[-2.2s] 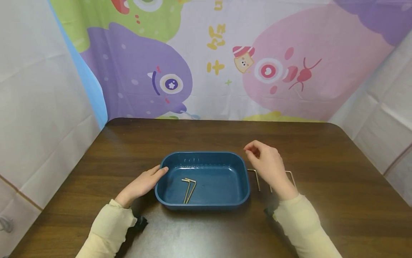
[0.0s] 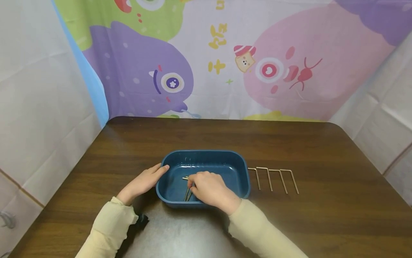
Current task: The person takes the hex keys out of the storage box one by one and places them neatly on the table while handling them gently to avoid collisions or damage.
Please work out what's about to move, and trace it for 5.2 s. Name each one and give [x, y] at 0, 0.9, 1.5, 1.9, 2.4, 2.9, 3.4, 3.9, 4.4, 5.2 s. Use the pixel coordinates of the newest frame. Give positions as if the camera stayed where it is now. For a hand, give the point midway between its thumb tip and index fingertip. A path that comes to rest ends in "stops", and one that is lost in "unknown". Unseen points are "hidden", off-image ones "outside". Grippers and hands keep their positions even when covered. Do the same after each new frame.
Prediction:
L-shaped metal hex key: [191, 192] [190, 197] [193, 198] [195, 181] [195, 184] [199, 181] [202, 178] [205, 172] [210, 166] [221, 164]
right hand: [189, 185] [187, 188] [192, 190] [200, 188] [202, 184] [205, 182] [205, 178] [209, 174] [213, 170] [223, 167]

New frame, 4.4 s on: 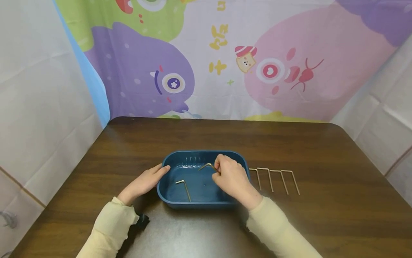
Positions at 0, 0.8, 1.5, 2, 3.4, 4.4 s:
L-shaped metal hex key: [211, 166] [222, 165] [232, 153] [241, 150] [269, 144] [286, 153]
right hand: [214, 170] [224, 168] [232, 158] [240, 154] [264, 145] [281, 153]

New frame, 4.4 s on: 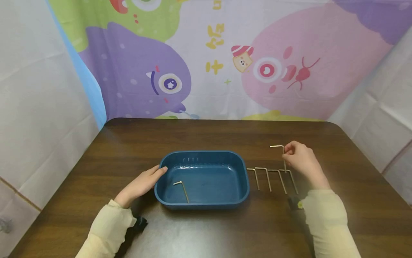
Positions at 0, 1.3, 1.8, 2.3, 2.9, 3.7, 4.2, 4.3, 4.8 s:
L-shaped metal hex key: [284, 152] [302, 172] [305, 177] stops
right hand: [279, 153] [300, 172] [302, 176] [302, 177] [302, 178] [300, 173] [289, 169] [288, 168] [278, 157]

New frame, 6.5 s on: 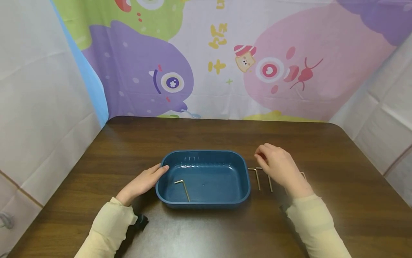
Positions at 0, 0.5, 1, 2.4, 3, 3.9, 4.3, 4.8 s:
right hand: [252, 155] [244, 158] [238, 162] [226, 171] [215, 175] [189, 181] [186, 185] [188, 188]

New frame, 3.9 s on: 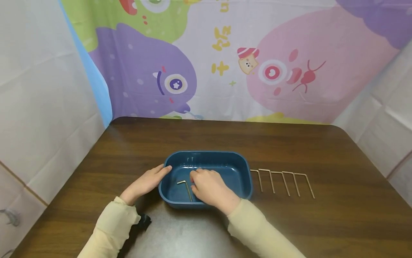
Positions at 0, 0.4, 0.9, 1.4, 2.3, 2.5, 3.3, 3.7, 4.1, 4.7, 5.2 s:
L-shaped metal hex key: [187, 187] [187, 186] [186, 187] [188, 187] [191, 179] [194, 178] [207, 168] [220, 160] [231, 155] [255, 146] [274, 141]
right hand: [192, 181] [189, 185] [191, 188] [194, 188] [198, 177] [201, 177] [213, 174] [223, 166] [233, 161] [254, 153] [271, 149]

